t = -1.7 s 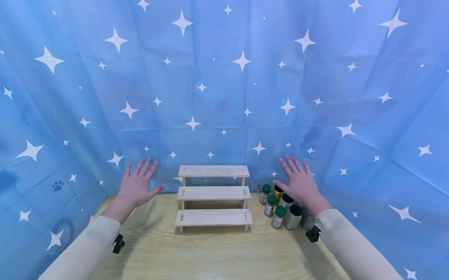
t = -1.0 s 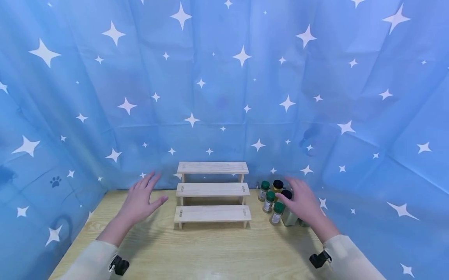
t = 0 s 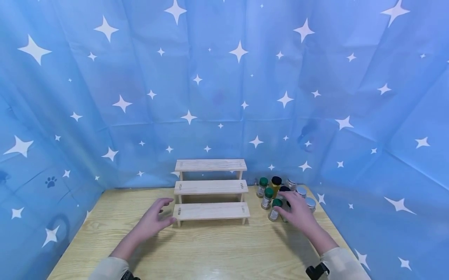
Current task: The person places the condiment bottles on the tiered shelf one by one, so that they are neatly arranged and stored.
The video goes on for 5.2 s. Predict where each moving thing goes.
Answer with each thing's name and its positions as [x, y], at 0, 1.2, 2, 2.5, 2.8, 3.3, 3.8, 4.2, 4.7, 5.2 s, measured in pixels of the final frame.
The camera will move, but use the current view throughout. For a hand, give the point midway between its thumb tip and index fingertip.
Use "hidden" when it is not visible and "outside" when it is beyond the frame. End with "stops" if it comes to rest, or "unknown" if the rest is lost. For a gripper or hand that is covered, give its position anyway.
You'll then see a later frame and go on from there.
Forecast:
green-capped spice bottle: [275, 210] [275, 210] [271, 203] [263, 194] [256, 188] [248, 177] [233, 169] [222, 161] [208, 155] [196, 154]
right hand: [282, 200] [281, 204] [276, 196] [267, 186] [260, 180] [251, 169] [236, 159] [224, 153] [210, 148] [199, 146]

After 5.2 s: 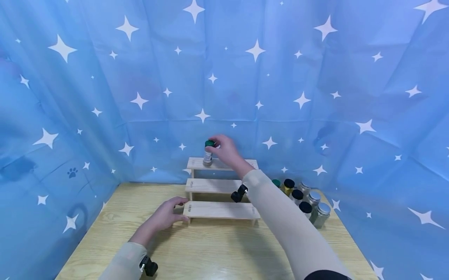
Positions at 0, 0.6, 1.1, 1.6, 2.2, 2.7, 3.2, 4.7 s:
black-capped jar of pale powder: [298, 220] [298, 220] [298, 220] [298, 220] [298, 220] [298, 220] [301, 213] [291, 199]
right hand: [212, 144] [206, 146] [222, 152] [273, 172] [305, 191] [311, 203] [310, 206] [299, 191]

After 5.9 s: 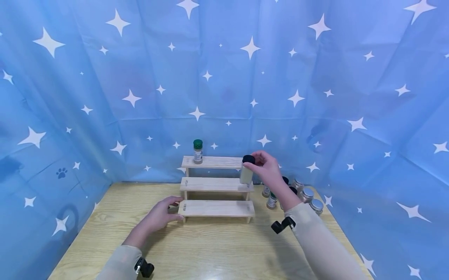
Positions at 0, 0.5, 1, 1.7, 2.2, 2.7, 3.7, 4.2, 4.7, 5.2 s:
black-capped jar of pale powder: [247, 170] [234, 156] [226, 152] [220, 152] stops
right hand: [252, 160] [238, 147] [230, 142] [224, 143] [224, 143] [227, 146] [286, 185] [310, 196] [320, 202] [321, 204]

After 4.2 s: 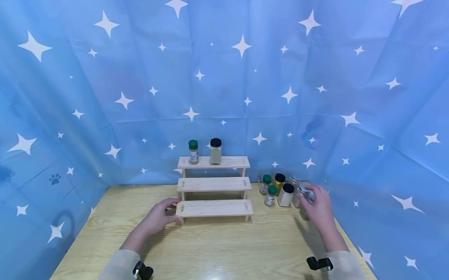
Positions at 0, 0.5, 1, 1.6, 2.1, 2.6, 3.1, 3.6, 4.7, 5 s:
silver-lidded jar of green herbs: [306, 210] [306, 210] [310, 207] [310, 208] [306, 197] [296, 182] [276, 168] [259, 157] [234, 153] [233, 152]
right hand: [307, 192] [317, 198] [318, 199] [319, 199] [316, 187] [305, 171] [283, 157] [264, 147] [239, 142] [238, 143]

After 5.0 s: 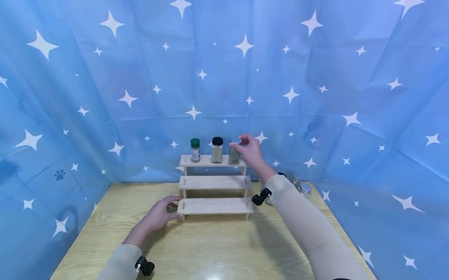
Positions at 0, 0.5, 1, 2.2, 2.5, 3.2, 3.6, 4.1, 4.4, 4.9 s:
green-capped spice bottle: [269, 200] [269, 200] [269, 200] [269, 200] [269, 200] [269, 200] [271, 194] [271, 194] [270, 191] [268, 184]
right hand: [240, 142] [240, 142] [241, 143] [276, 178] [280, 183] [279, 187] [278, 188] [278, 188] [277, 185] [275, 176]

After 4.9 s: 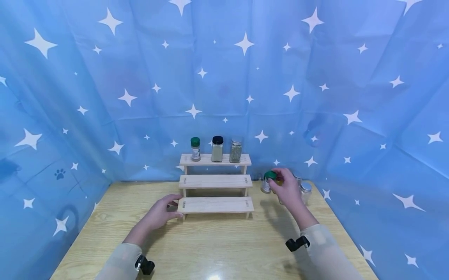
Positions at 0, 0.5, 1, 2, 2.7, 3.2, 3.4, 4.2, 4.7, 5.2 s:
green-capped spice bottle: [268, 183] [260, 177] [238, 173] [205, 172] [196, 171] stops
right hand: [276, 175] [266, 170] [243, 166] [209, 164] [199, 163] [198, 165] [198, 165] [225, 179] [253, 184] [279, 184]

